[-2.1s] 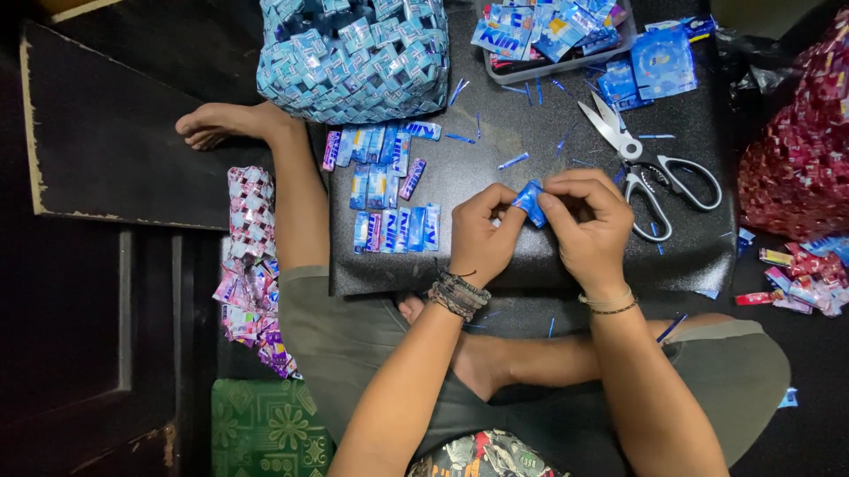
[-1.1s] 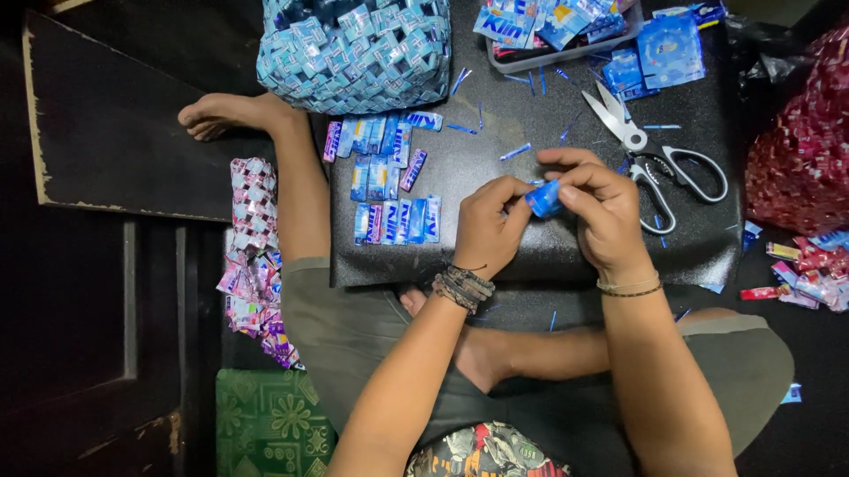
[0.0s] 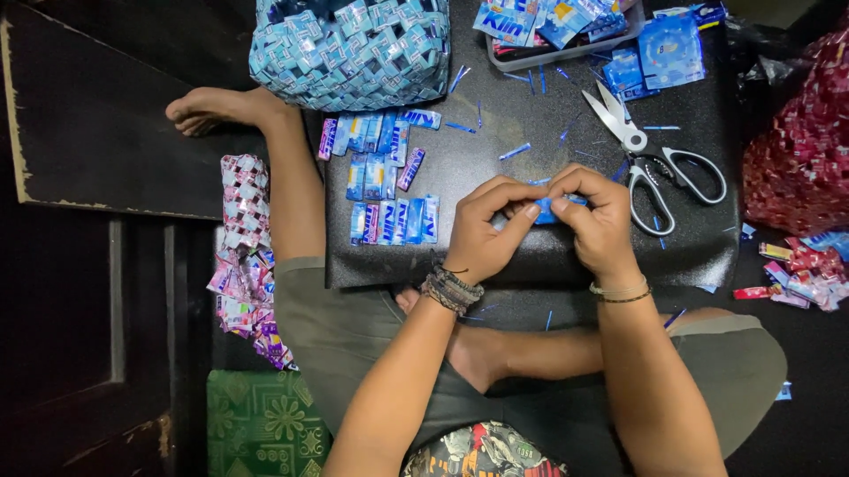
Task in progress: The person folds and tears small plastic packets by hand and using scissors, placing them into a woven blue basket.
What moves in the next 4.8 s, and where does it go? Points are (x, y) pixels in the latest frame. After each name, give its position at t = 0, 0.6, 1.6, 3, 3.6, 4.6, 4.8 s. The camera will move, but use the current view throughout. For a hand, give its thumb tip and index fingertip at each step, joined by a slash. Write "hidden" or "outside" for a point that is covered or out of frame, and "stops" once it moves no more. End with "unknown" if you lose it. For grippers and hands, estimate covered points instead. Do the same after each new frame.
small blue plastic packet: (549, 209) (558, 212) (548, 192) (543, 188) (538, 196) stops
left hand: (535, 206)/(546, 192) (552, 218)/(555, 205) (524, 195)/(530, 191) (525, 187)/(531, 182) (519, 189)/(529, 180) (529, 188)/(536, 185) (526, 188)/(536, 186)
right hand: (550, 201)/(550, 208) (563, 192)/(559, 204) (570, 180)/(578, 168) (552, 188)/(555, 163) (556, 191)/(552, 180) (552, 186)/(543, 172) (540, 187)/(543, 178)

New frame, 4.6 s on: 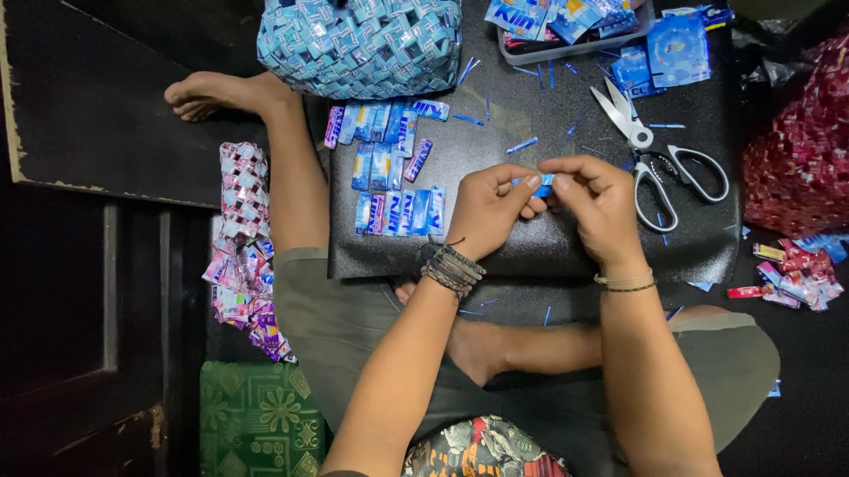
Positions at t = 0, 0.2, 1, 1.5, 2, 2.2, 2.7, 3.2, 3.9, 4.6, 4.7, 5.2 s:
small blue plastic packet: (541, 186) (537, 189) (559, 199) (560, 213) (542, 149) (531, 156) (537, 161) (544, 163) (542, 160) (546, 167) stops
left hand: (534, 181)/(540, 178) (531, 181)/(540, 179) (552, 218)/(546, 221) (548, 213)/(550, 217) (536, 159)/(541, 170) (532, 168)/(533, 179) (530, 166)/(530, 179) (529, 170)/(528, 180) (528, 168)/(527, 181) (538, 174)/(539, 181) (534, 174)/(536, 182) (531, 173)/(534, 182)
right hand: (557, 180)/(547, 166) (544, 181)/(547, 172) (563, 163)/(556, 175) (558, 173)/(557, 143) (532, 187)/(546, 171) (535, 185)/(544, 183) (560, 171)/(562, 176) (553, 172)/(555, 173) (549, 174)/(551, 172) (548, 176)/(553, 179) (547, 176)/(553, 181) (547, 177)/(589, 133)

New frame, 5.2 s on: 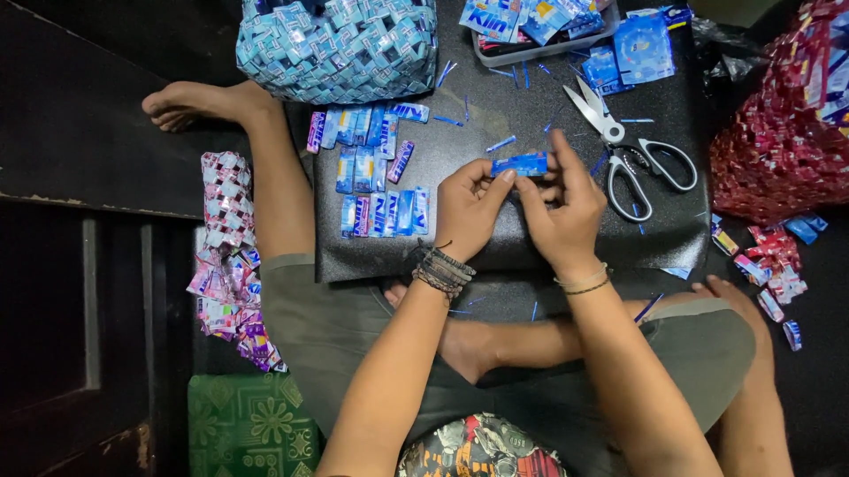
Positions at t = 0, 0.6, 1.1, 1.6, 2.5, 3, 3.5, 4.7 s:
small blue plastic packet: (520, 166) (519, 165) (520, 168) (522, 165) (489, 136) stops
folded red wrapper strip: (716, 275) (716, 275) (716, 275) (770, 265) (528, 198) (512, 172) (522, 190) (543, 201)
left hand: (507, 172)/(511, 181) (509, 178)/(507, 182) (511, 182)/(510, 184) (513, 180)/(512, 180) (522, 177)/(517, 175) (488, 179)/(497, 159) (516, 184)/(521, 174) (505, 185)/(512, 162)
right hand: (522, 175)/(558, 131) outside/(816, 253) outside/(838, 295) (815, 259)/(784, 217) (597, 152)/(570, 122) (518, 189)/(543, 160) (528, 204)/(532, 202) (552, 201)/(560, 196)

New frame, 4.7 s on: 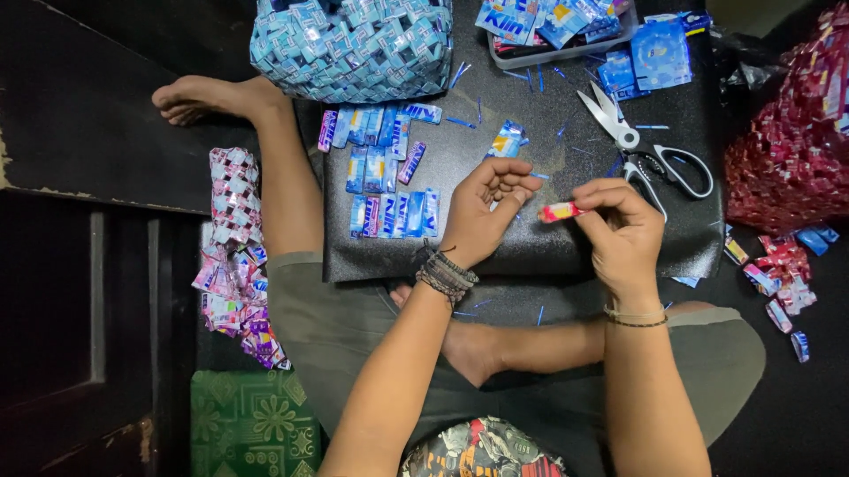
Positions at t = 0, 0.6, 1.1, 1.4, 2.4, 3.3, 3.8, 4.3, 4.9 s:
small blue plastic packet: (507, 143) (507, 143) (509, 129) (509, 148) (521, 158) (529, 170) stops
folded red wrapper strip: (560, 211) (575, 219) (652, 188) (797, 242) (697, 294) stops
left hand: (521, 193)/(529, 169) (521, 186)/(528, 171) (540, 174)/(522, 132) (515, 169)/(506, 127) (513, 163)/(505, 143) (515, 167)/(519, 166) (520, 172)/(529, 161) (519, 178)/(530, 155) (519, 172)/(528, 170)
right hand: (568, 210)/(577, 206) (574, 205)/(592, 215) (639, 184)/(638, 197) (814, 255)/(753, 223) (539, 158)/(539, 143) (547, 157)/(540, 174) (541, 170)/(535, 155) (553, 173)/(548, 163) (556, 168)/(537, 154)

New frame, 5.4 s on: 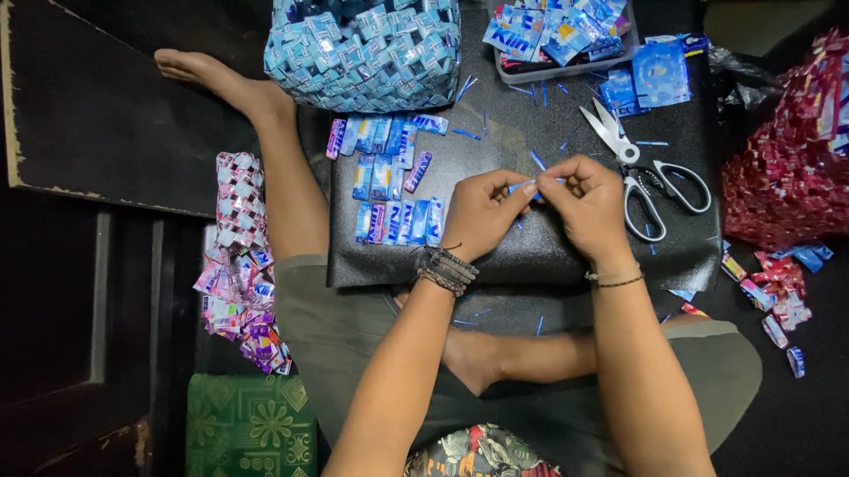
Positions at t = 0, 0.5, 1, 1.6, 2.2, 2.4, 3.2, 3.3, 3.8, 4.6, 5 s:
right hand: (542, 181)/(546, 176) (549, 179)/(548, 181) (542, 182)/(548, 189) (549, 182)/(551, 186) (541, 184)/(547, 191) (541, 185)/(546, 190) (559, 170)/(554, 183) (569, 162)/(554, 175) (529, 181)/(533, 192) (548, 176)/(551, 192) (569, 160)/(550, 184)

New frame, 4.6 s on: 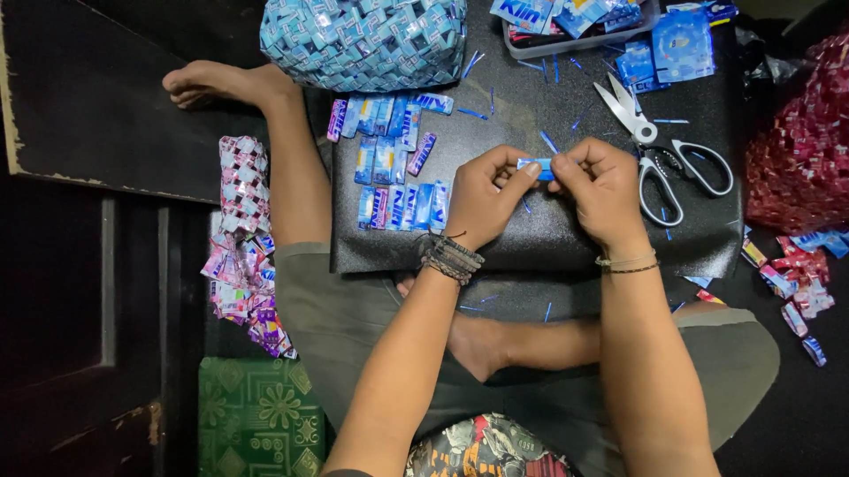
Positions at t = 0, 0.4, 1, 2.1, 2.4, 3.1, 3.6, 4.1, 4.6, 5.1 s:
small blue plastic packet: (537, 168) (543, 166) (539, 168) (529, 170) (528, 175) (518, 159) (530, 172) stops
left hand: (534, 167)/(537, 168) (530, 165)/(533, 168) (527, 163)/(530, 173) (544, 172)/(540, 172) (533, 171)/(536, 172) (496, 150)/(504, 154) (521, 159)/(526, 164) (513, 154)/(517, 166) (506, 160)/(513, 170) (514, 165)/(519, 178)
right hand: (556, 158)/(559, 175) (578, 141)/(559, 166) (556, 158)/(558, 171) (557, 158)/(552, 177) (550, 160)/(547, 180) (594, 141)/(579, 161) (532, 160)/(536, 174) (549, 160)/(548, 169) (551, 158)/(542, 162) (547, 158)/(546, 168)

